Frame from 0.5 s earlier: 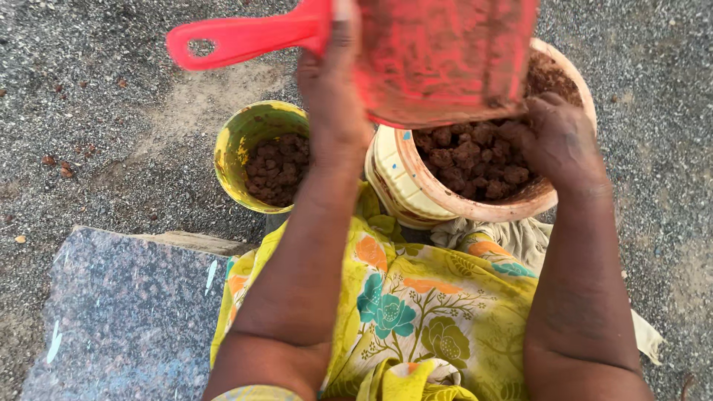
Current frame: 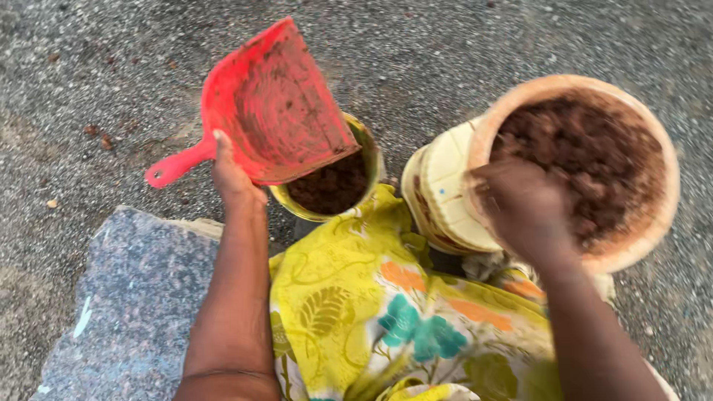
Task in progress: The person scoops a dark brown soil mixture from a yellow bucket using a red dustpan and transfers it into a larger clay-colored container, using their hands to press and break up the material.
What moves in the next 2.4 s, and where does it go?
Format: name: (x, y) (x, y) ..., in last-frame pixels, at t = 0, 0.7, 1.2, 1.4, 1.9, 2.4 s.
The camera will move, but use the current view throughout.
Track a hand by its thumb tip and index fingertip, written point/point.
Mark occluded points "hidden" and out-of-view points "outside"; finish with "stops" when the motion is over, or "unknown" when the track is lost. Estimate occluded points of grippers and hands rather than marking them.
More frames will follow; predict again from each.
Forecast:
red plastic dustpan: (271, 109) (310, 134) (303, 134) (304, 135) (301, 138) (299, 137)
left hand: (218, 130)/(232, 118) (263, 152)/(275, 151) (262, 158)/(266, 155) stops
right hand: (476, 194)/(472, 176) (331, 179)/(330, 163) (326, 175)/(324, 160) (325, 178)/(323, 164) (331, 195)/(327, 180) (339, 215)/(327, 198)

